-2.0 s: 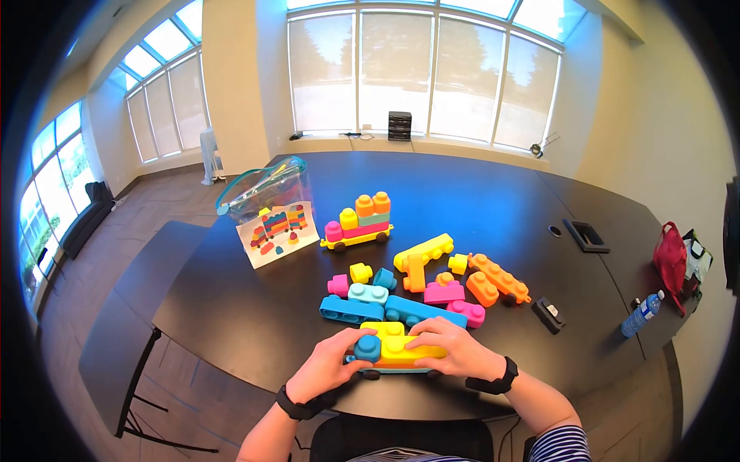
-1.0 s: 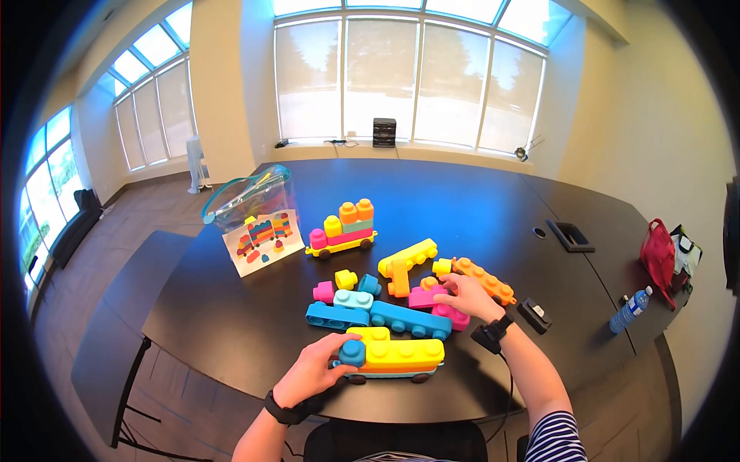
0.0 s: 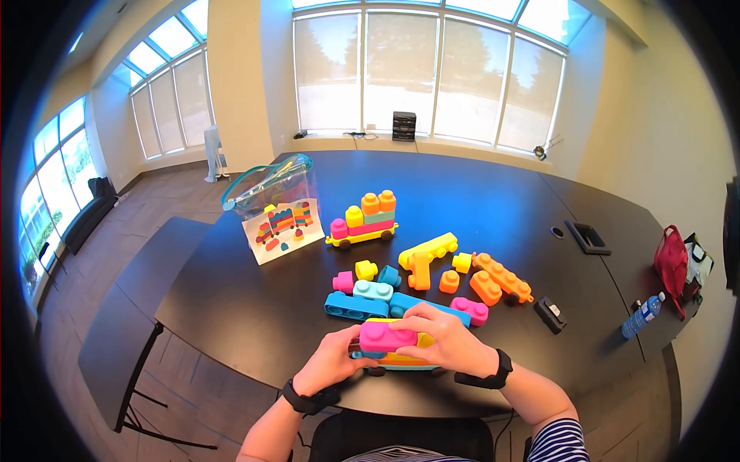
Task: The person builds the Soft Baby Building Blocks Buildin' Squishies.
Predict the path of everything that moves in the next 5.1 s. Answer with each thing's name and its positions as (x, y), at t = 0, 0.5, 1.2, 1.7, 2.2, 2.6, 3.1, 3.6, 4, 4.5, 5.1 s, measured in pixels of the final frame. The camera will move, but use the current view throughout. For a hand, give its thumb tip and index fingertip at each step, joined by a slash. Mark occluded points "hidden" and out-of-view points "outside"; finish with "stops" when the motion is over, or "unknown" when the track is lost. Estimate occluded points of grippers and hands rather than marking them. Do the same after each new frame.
pink two-stud block: (469, 311) (469, 311) (469, 310) (471, 305) (444, 333) (442, 336) (441, 338) (433, 339) stops
long blue four-stud block: (407, 305) (407, 305) (407, 305) (407, 305) (407, 305) (407, 305) (407, 305) (407, 305) (422, 308) (426, 299) (417, 308)
right hand: (400, 351)/(392, 324) (400, 353)/(393, 325) (476, 311)/(473, 287) (474, 320)/(475, 293) (453, 347)/(445, 315) (450, 351)/(442, 322) (448, 352)/(440, 325) (448, 346)/(434, 325) (440, 326)/(429, 298) (446, 322)/(437, 292) (444, 326)/(429, 293)

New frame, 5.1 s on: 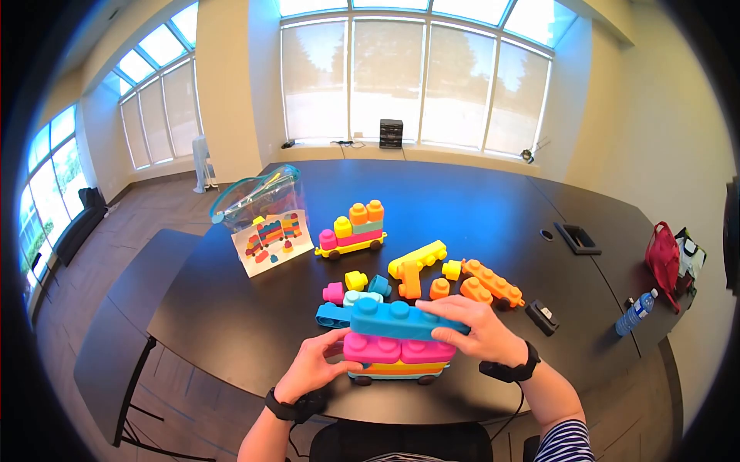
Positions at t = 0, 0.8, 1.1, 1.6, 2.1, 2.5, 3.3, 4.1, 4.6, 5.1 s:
pink two-stud block: (372, 348) (371, 359) (372, 359) (381, 359) (386, 361) (388, 361) (387, 363) (389, 363) (380, 360) (391, 359)
pink two-stud block: (428, 350) (417, 361) (419, 360) (431, 359) (433, 359) (434, 360) (425, 361) (429, 359) (432, 357) (438, 356)
long blue four-stud block: (407, 320) (396, 340) (399, 340) (406, 340) (411, 339) (409, 340) (403, 352) (407, 350) (411, 340) (421, 337)
small orange one-stud block: (439, 289) (439, 289) (439, 289) (439, 289) (440, 290) (441, 271) (362, 331) (362, 331) (361, 329) (366, 332)
left hand: (362, 367)/(357, 331) (361, 366)/(358, 335) (367, 364)/(358, 324) (362, 370)/(369, 324) (373, 365)/(361, 307) (372, 358)/(366, 318) (370, 360)/(364, 321) (374, 362)/(357, 316) (365, 387)/(358, 352) (377, 386)/(373, 355)
right hand: (435, 335)/(420, 303) (426, 355)/(407, 330) (427, 354)/(406, 330) (439, 346)/(418, 319) (436, 298)/(432, 275) (439, 277)/(438, 258) (362, 343)/(353, 316) (379, 351)/(359, 293) (445, 382)/(438, 343) (440, 375)/(438, 346)

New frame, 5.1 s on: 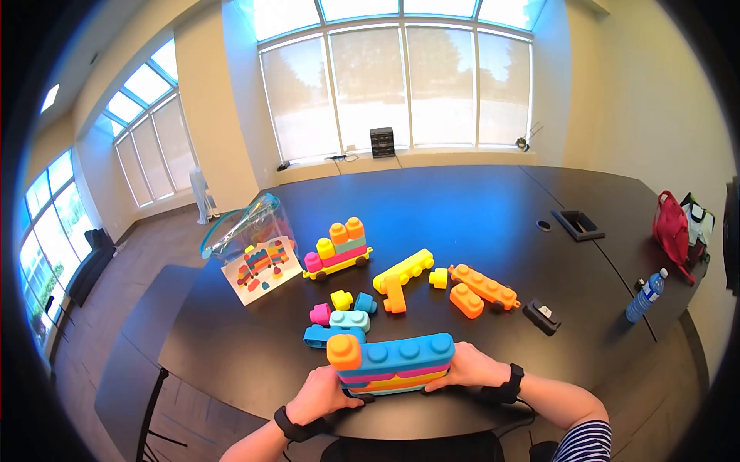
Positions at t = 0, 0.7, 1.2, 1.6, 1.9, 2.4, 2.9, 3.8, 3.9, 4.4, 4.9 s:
block wagon with light blue base: (393, 385) (426, 228) (423, 246) (414, 255) (409, 256) stops
pink two-stud block: (368, 378) (405, 214) (405, 232) (396, 242) (391, 242) stops
pink two-stud block: (422, 371) (445, 212) (439, 230) (433, 241) (426, 242) stops
long blue four-stud block: (395, 355) (426, 196) (423, 216) (415, 225) (408, 226) stops
small orange one-stud block: (343, 352) (392, 189) (394, 207) (386, 217) (379, 217) (378, 213) stops
orange wheeled base: (484, 286) (484, 286) (484, 286) (484, 286) (484, 286) (484, 286) (484, 286) (480, 283) (476, 281) (424, 334) (391, 368)
left hand: (363, 404)/(357, 373) (397, 238)/(399, 221) (400, 257)/(397, 242) (355, 229)/(338, 214) (336, 264)/(323, 243) (334, 273)/(325, 259) (335, 273)/(326, 260) (330, 275)/(309, 253) (334, 289)/(316, 268) (329, 324)/(319, 299) (383, 395)/(380, 362)
right hand: (426, 389)/(424, 360) (447, 232)/(448, 221) (443, 254)/(443, 242) (439, 266)/(437, 251) (432, 265)/(432, 252) (428, 263)/(432, 253) (427, 263)/(430, 251) (476, 291)/(480, 271) (477, 297)/(482, 279) (440, 352)/(420, 326) (400, 347)/(393, 323)

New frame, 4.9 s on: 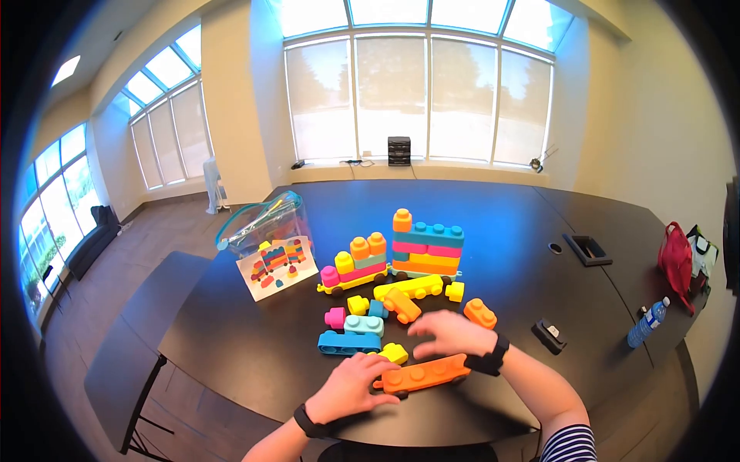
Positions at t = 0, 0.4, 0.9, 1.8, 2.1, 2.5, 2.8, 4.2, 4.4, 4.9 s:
orange wheeled base: (424, 374) (411, 374) (417, 369) (417, 369) (417, 369) (441, 373) (439, 377) (398, 385) stops
orange two-stud block: (401, 305) (399, 300) (437, 327) stops
yellow two-stud block: (393, 353) (393, 353) (386, 355) (426, 294) (436, 310) stops
blue three-stud block: (349, 343) (349, 343) (349, 343) (353, 344) (361, 339) (438, 358) (439, 364) (386, 372) stops
left hand: (397, 401)/(397, 369) (388, 397)/(397, 373) (366, 362)/(366, 340) (338, 359)/(329, 337) (346, 360)/(339, 335) (419, 383)/(414, 341) (418, 395)/(412, 347) (353, 390)/(357, 355) (331, 384)/(335, 347) (364, 388)/(366, 348)
right hand: (416, 356)/(410, 332) (396, 318)/(404, 294) (444, 336)/(439, 315) (430, 300)/(433, 284) (431, 307)/(434, 285) (447, 368)/(434, 347) (446, 373)/(435, 353) (406, 350)/(393, 324) (454, 317)/(445, 299) (463, 297)/(454, 277)

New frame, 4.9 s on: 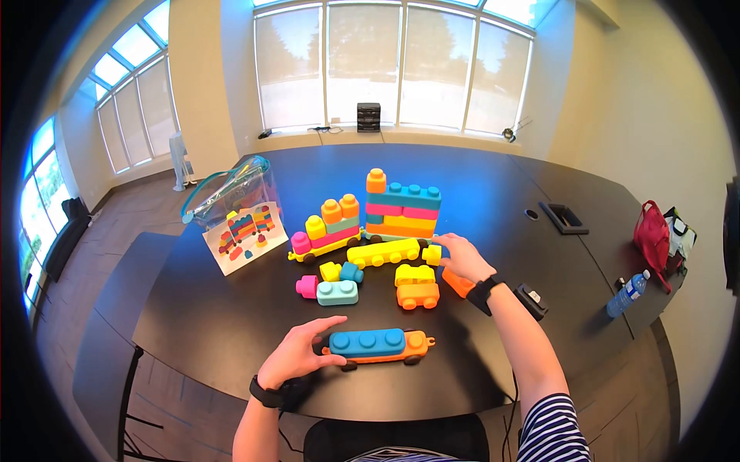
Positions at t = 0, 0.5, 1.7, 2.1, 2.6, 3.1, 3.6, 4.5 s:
orange two-stud block: (417, 296) (417, 296) (417, 296) (417, 296) (415, 295) (398, 285) (349, 336) (351, 336)
blue three-stud block: (367, 342) (369, 341) (367, 342) (365, 342) (365, 342) (365, 342) (367, 353) (381, 348)
small yellow one-stud block: (432, 254) (436, 260) (416, 339) stops
right hand: (442, 260)/(431, 240) (440, 274)/(432, 248) (422, 352)/(411, 327) (421, 353)/(410, 327) (430, 311)/(421, 287) (408, 301)/(405, 269) (365, 348)/(348, 326) (444, 274)/(452, 247)

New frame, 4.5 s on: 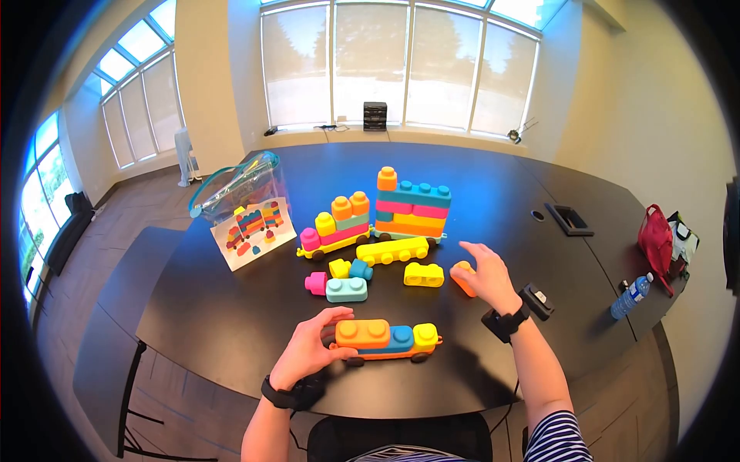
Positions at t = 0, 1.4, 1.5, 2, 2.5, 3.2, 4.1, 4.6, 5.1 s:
orange wheeled base: (387, 356) (388, 356) (388, 356) (387, 356) (393, 355) (411, 353) (412, 353) (405, 357) (398, 357)
orange two-stud block: (362, 333) (362, 332) (362, 332) (361, 332) (368, 332) (386, 332) (387, 333) (386, 343) (387, 345)
orange two-stud block: (465, 278) (416, 331) (416, 331) (415, 332) (422, 331) (439, 328) (439, 328) (420, 327) (420, 331)
yellow two-stud block: (423, 275) (423, 275) (423, 275) (423, 275) (423, 275) (423, 275) (427, 259) (385, 326) (384, 326)
small yellow one-stud block: (425, 336) (424, 347) (424, 348) (423, 348) (428, 347) (447, 344) (446, 344) hidden hidden
left hand: (355, 352)/(351, 312) (352, 350)/(355, 313) (352, 350)/(355, 312) (352, 349)/(354, 313) (359, 351)/(360, 313) (339, 282)/(335, 258) (378, 358)/(372, 309) (375, 351)/(372, 314) (380, 341)/(374, 304)
right hand: (454, 272)/(462, 245) (422, 343)/(412, 320) (422, 342)/(413, 320) (421, 342)/(411, 319) (428, 341)/(418, 317) (457, 308)/(445, 289) (437, 273)/(435, 244) (401, 335)/(394, 310) (399, 339)/(390, 313)

